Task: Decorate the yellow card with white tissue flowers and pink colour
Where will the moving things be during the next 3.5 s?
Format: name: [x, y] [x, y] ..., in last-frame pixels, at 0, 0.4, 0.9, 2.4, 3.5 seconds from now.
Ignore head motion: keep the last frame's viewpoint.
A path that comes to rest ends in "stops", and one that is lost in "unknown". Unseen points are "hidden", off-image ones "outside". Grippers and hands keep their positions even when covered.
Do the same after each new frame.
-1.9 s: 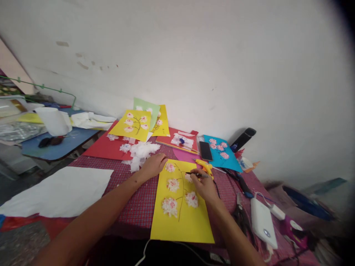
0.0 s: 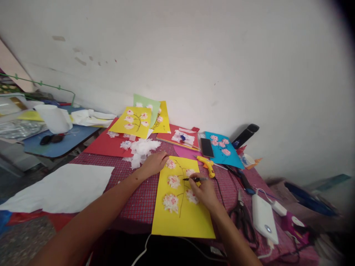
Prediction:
black pen: [195, 179] [195, 179] [199, 180] [201, 183] [201, 183]

